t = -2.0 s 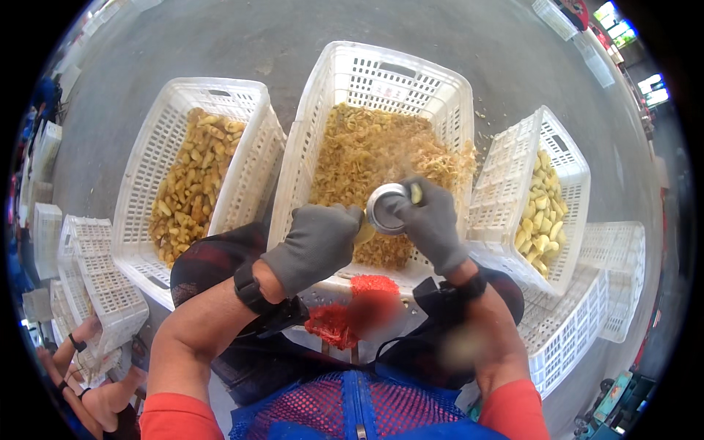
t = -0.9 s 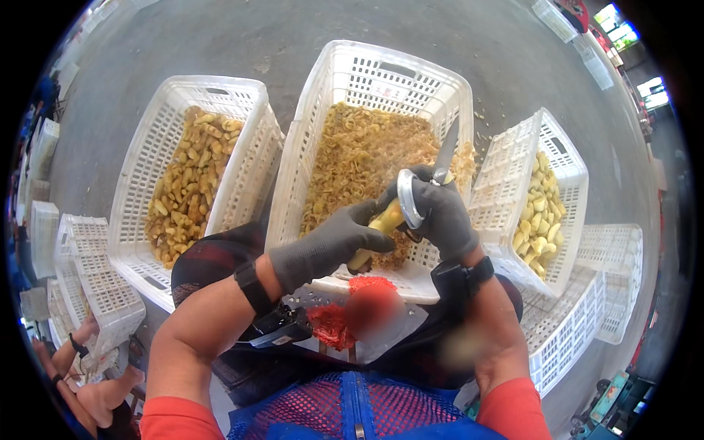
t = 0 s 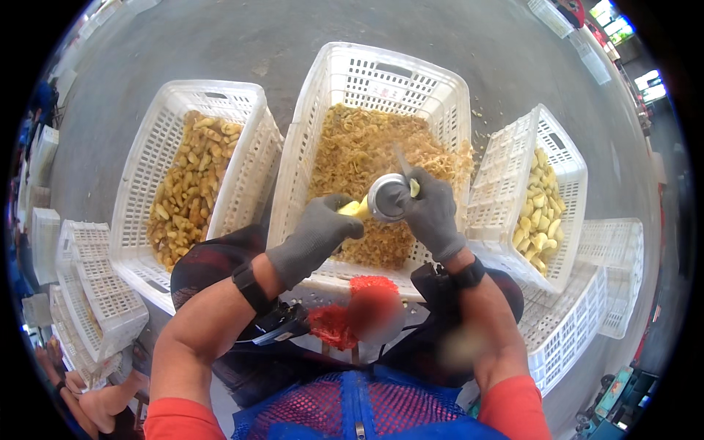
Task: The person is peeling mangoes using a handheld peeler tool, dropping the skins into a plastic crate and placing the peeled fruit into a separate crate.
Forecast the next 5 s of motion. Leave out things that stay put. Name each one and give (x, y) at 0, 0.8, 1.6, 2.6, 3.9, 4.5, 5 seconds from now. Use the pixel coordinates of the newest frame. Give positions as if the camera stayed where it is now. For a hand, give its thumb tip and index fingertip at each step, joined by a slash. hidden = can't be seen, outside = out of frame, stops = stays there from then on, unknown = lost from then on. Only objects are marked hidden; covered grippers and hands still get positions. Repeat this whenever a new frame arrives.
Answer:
knobby yellow ginger-like piece: (355, 211) (363, 202) (381, 207) (372, 208) (364, 207) (368, 204) (369, 215)
round metal peeler: (389, 198) (416, 180) (421, 180) (440, 177) (433, 175) (422, 173) (401, 184)
small paring knife: (408, 174) (445, 165) (467, 160) (485, 166) (471, 161) (473, 144) (446, 152)
left hand: (357, 232)/(356, 211) (351, 218)/(352, 184) (379, 231)/(380, 209) (360, 219)/(364, 203) (363, 227)/(366, 207) (362, 201)/(379, 212) (373, 200)/(390, 219)
right hand: (396, 191)/(402, 184) (427, 172)/(422, 169) (436, 169)/(423, 167) (447, 166)/(445, 167) (443, 168)/(440, 165) (438, 162)/(423, 160) (420, 164)/(400, 165)

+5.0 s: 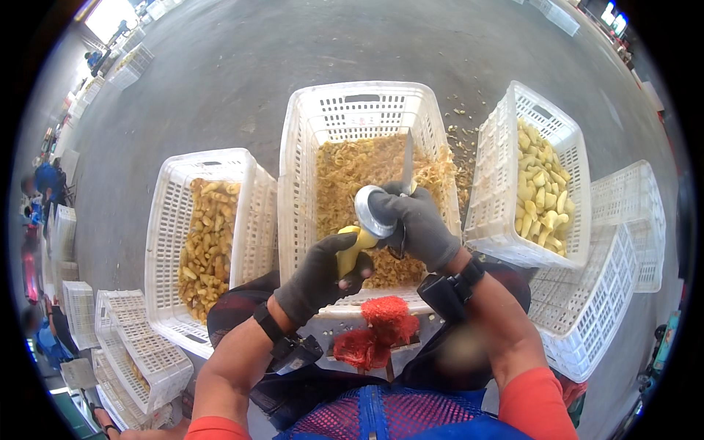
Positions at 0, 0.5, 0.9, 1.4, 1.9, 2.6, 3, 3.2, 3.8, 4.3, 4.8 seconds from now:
knobby yellow ginger-like piece: (353, 246) (365, 235) (365, 239) (358, 238) (356, 252) (334, 237) (336, 225) (327, 224) (322, 209) (323, 216) (312, 213)
round metal peeler: (374, 211) (397, 191) (414, 183) (391, 204) (371, 235) (401, 199) (398, 200) (388, 214) (369, 252) (369, 240) (370, 240)
small paring knife: (408, 169) (437, 162) (445, 167) (421, 181) (425, 176) (429, 170) (427, 164) (416, 175) (362, 226) (363, 213) (368, 213)
left hand: (351, 232)/(375, 245) (380, 253)/(377, 238) (371, 260)/(370, 241) (369, 260)/(367, 251) (367, 268)/(364, 253) (331, 214)/(355, 226) (314, 204)/(354, 212) (317, 208)/(340, 211) (322, 196)/(343, 206) (323, 199)/(336, 208) (321, 210)/(328, 205)
right hand: (385, 189)/(371, 194) (409, 180)/(396, 184) (424, 176)/(421, 176) (397, 193)/(396, 194) (381, 211)/(382, 205) (410, 188)/(407, 192) (403, 186)/(398, 191) (392, 198)/(389, 205) (365, 243)/(379, 233) (370, 232)/(379, 227) (369, 235)/(378, 228)

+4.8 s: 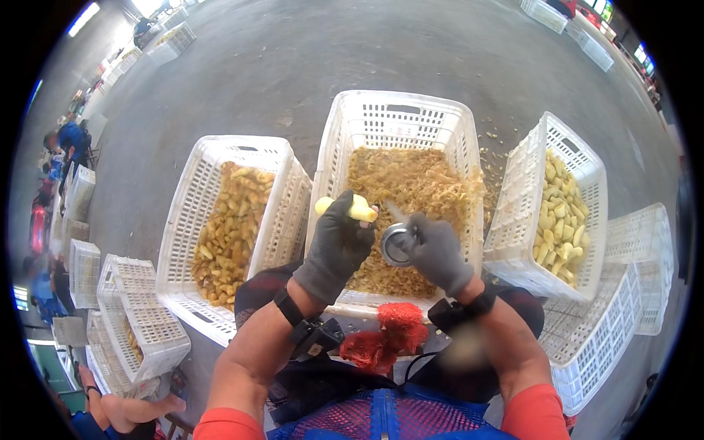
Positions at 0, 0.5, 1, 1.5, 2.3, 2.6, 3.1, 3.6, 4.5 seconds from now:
knobby yellow ginger-like piece: (348, 209) (355, 212) (354, 220) (372, 213) (372, 217) (380, 217) (398, 239) (600, 199) hidden
round metal peeler: (398, 244) (391, 251) (401, 245) (421, 221) (418, 225) (427, 219) (433, 216) (423, 218) (400, 222)
small paring knife: (400, 218) (383, 233) (397, 214) (451, 195) (444, 211) (454, 205) hidden hidden hidden
left hand: (358, 208)/(364, 204) (353, 199)/(371, 203) (370, 220)/(376, 208) (376, 210)/(392, 200) (380, 220)/(390, 207) (402, 236)/(401, 201) (408, 251)/(409, 211) (573, 214)/(563, 166) (398, 235)/(399, 236)
right hand: (398, 239)/(407, 233) (387, 245)/(400, 238) (400, 234)/(406, 231) (430, 210)/(428, 216) (424, 218)/(426, 219) (433, 211)/(434, 214) (445, 206)/(435, 208) (432, 205)/(422, 206) (409, 222)/(395, 225)

